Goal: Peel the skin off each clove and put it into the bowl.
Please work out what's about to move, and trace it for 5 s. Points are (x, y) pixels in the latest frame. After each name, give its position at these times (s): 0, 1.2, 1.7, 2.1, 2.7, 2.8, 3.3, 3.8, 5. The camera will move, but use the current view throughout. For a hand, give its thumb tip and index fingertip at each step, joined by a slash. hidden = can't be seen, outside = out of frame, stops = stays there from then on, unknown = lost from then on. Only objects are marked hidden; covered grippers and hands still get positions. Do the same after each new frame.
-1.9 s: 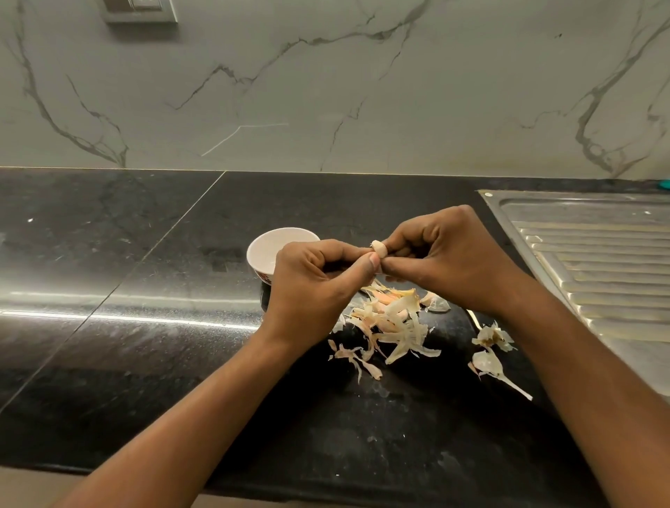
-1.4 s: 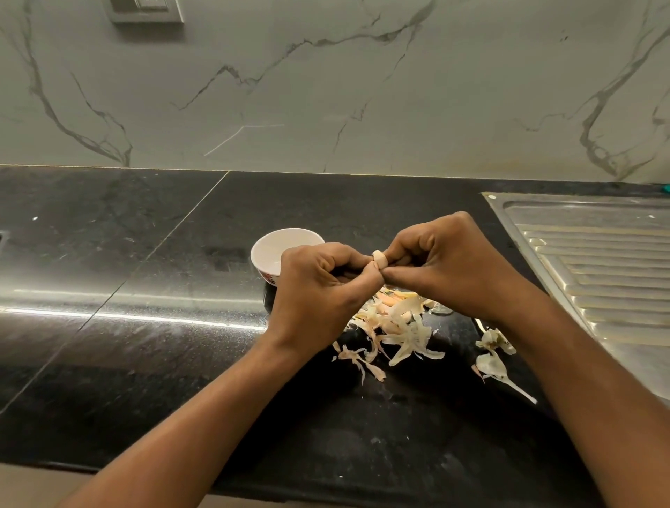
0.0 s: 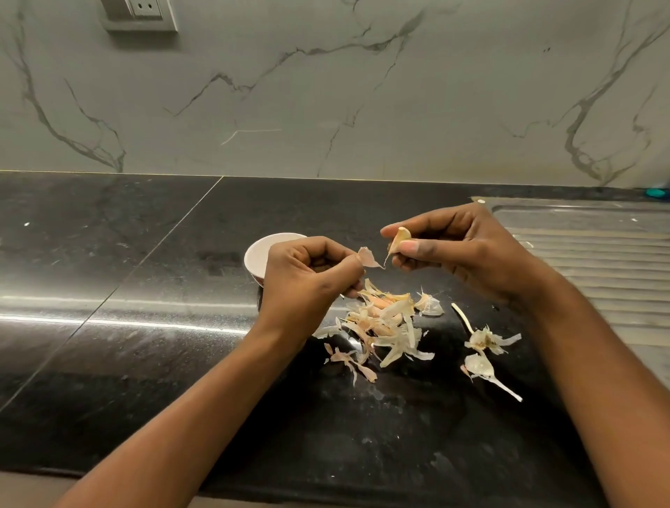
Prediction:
pale yellow garlic clove: (400, 240) (383, 266) (379, 269) (394, 246) (386, 253) (386, 256) (384, 243) (395, 237) (376, 258)
left hand: (353, 264)/(357, 269) (370, 270)/(374, 268) (370, 268)/(371, 273) (356, 265)/(361, 270) (363, 263)/(369, 264) (362, 264)/(369, 267) (357, 266)/(367, 273) (368, 280)/(362, 272) (356, 266)/(360, 264)
right hand: (411, 250)/(392, 234) (399, 271)/(383, 256) (395, 275)/(378, 258) (406, 256)/(394, 238) (399, 264)/(389, 244) (398, 268)/(388, 246) (395, 255)/(386, 235) (404, 242)/(389, 224) (380, 270)/(380, 253)

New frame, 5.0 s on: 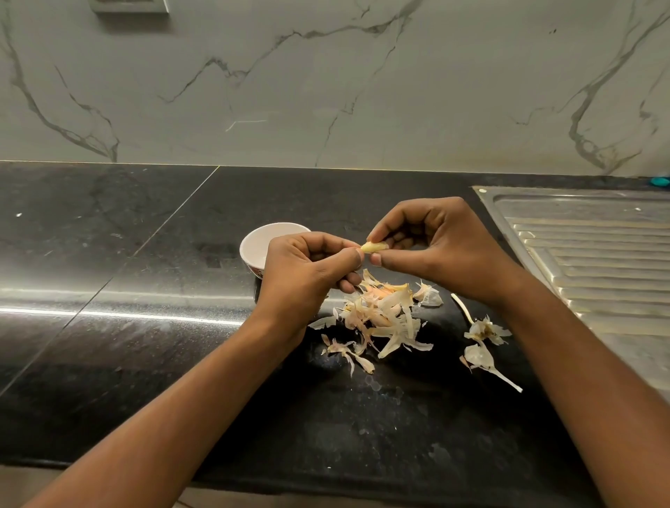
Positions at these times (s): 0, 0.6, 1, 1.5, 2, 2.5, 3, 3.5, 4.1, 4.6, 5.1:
pale yellow garlic clove: (374, 247) (379, 228) (377, 228) (370, 240) (390, 213) (376, 238) (380, 229) (377, 235) (365, 248) (371, 241) (368, 249)
left hand: (354, 255)/(357, 253) (349, 255)/(355, 257) (357, 251)/(357, 239) (353, 248)/(358, 251) (347, 250)/(353, 254) (360, 244)/(363, 255) (348, 251)/(354, 263) (363, 250)/(366, 256) (351, 259)/(357, 267) (357, 250)/(364, 258) (353, 257)/(363, 265)
right hand: (378, 259)/(378, 242) (381, 242)/(368, 224) (385, 237)/(375, 224) (383, 246)/(373, 230) (407, 214)/(400, 203) (390, 233)/(380, 221) (397, 229)/(387, 215) (398, 232)/(384, 225) (381, 252)/(378, 241) (388, 245)/(382, 234) (388, 251)/(377, 240)

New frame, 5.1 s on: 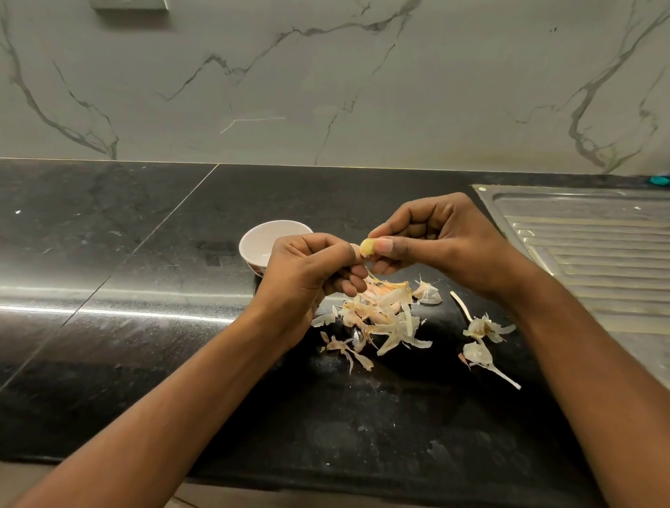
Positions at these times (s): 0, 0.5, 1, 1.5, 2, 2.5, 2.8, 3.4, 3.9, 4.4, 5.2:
pale yellow garlic clove: (367, 247) (374, 240) (371, 245) (370, 239) (380, 239) (386, 236) (379, 240) (381, 247) (378, 251) (378, 253) (383, 243)
left hand: (353, 255)/(362, 263) (358, 251)/(365, 255) (361, 255)/(364, 263) (357, 250)/(361, 261) (367, 269)/(358, 261) (355, 247)/(362, 263) (365, 250)/(365, 249) (364, 257)/(369, 257) (363, 259)/(367, 265) (362, 254)/(368, 254) (349, 257)/(355, 262)
right hand: (388, 248)/(376, 238) (394, 241)/(381, 233) (389, 247)/(379, 235) (389, 239)/(374, 231) (393, 248)/(383, 227) (393, 246)/(380, 230) (387, 255)/(378, 232) (389, 261)/(383, 256) (388, 262)/(379, 260) (390, 261)/(382, 255) (393, 252)/(389, 248)

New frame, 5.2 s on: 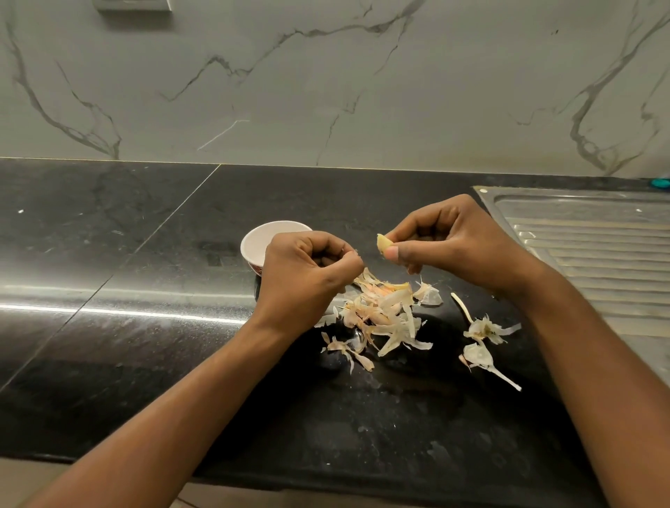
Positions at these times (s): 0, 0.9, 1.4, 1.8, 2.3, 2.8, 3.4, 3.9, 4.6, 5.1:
pale yellow garlic clove: (384, 244) (380, 241) (379, 254) (377, 258) (376, 243) (379, 233) (341, 203) (282, 251) stops
left hand: (350, 257)/(356, 263) (354, 262)/(358, 264) (351, 252)/(359, 247) (356, 256)/(362, 258) (361, 256)/(361, 245) (357, 263)/(361, 262) (361, 277)/(365, 275) (352, 269)/(358, 269) (362, 260)/(364, 266) (354, 295)/(367, 301)
right hand: (394, 253)/(390, 249) (394, 251)/(383, 244) (390, 262)/(381, 252) (385, 264)/(378, 253) (392, 252)/(376, 246) (395, 241)/(379, 236) (354, 210)/(349, 204) (298, 225)/(293, 223) (376, 318)/(372, 313) (395, 324)/(387, 303)

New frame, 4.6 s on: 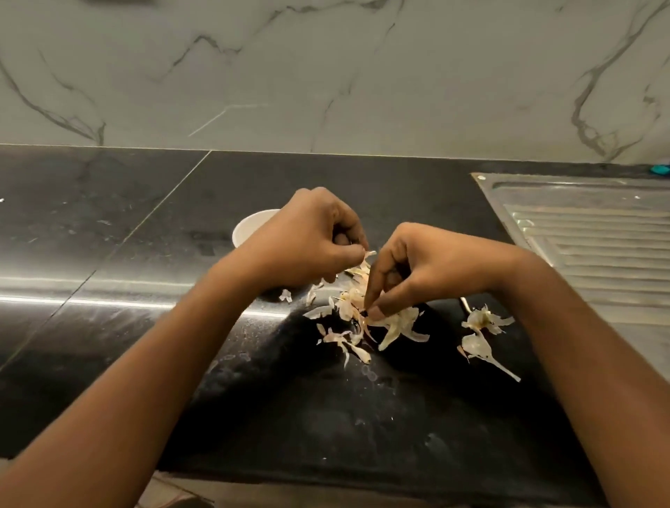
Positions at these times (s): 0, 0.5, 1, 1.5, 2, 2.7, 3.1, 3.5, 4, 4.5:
slender pinkish garlic clove: hidden (386, 298) (383, 278) (382, 249) (382, 248) (377, 245) (384, 230) (397, 218) (396, 235) (384, 247)
left hand: (359, 250)/(360, 256) (351, 286)/(364, 292) (381, 294)/(371, 286) (369, 261)/(370, 263) (364, 249)/(364, 247) (361, 251)/(367, 257) (358, 246)/(364, 254) (351, 244)/(359, 251) (355, 257)/(363, 247) (374, 251)/(373, 250)
right hand: (373, 309)/(369, 305) (392, 315)/(384, 293) (391, 276)/(390, 279) (393, 262)/(381, 245) (391, 263)/(383, 245) (382, 258)/(375, 243) (391, 246)/(380, 224) (410, 227)/(395, 206) (408, 243)/(390, 221) (400, 255)/(388, 236)

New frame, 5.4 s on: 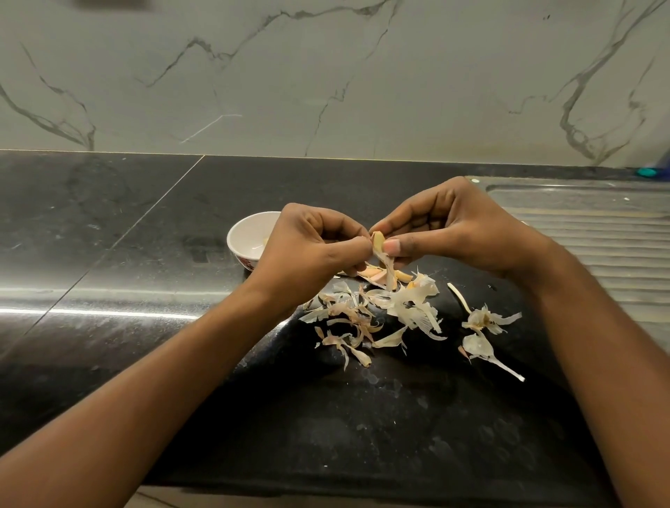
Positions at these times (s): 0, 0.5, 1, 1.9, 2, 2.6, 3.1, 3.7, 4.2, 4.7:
slender pinkish garlic clove: (379, 244) (388, 226) (383, 238) (381, 232) (387, 225) (384, 229) (380, 232) (384, 230) stops
left hand: (365, 247)/(370, 247) (356, 241)/(360, 243) (367, 241)/(368, 243) (360, 242)/(366, 243) (357, 240)/(362, 243) (370, 244)/(370, 245) (360, 247)/(363, 250) (354, 242)/(361, 245) (363, 231)/(371, 234) (360, 234)/(372, 234)
right hand: (396, 248)/(379, 231) (402, 230)/(382, 203) (397, 241)/(384, 222) (396, 239)/(382, 218) (402, 233)/(387, 212) (396, 239)/(388, 219) (395, 241)/(384, 220) (399, 240)/(389, 218) (401, 231)/(391, 206) (400, 239)/(388, 218)

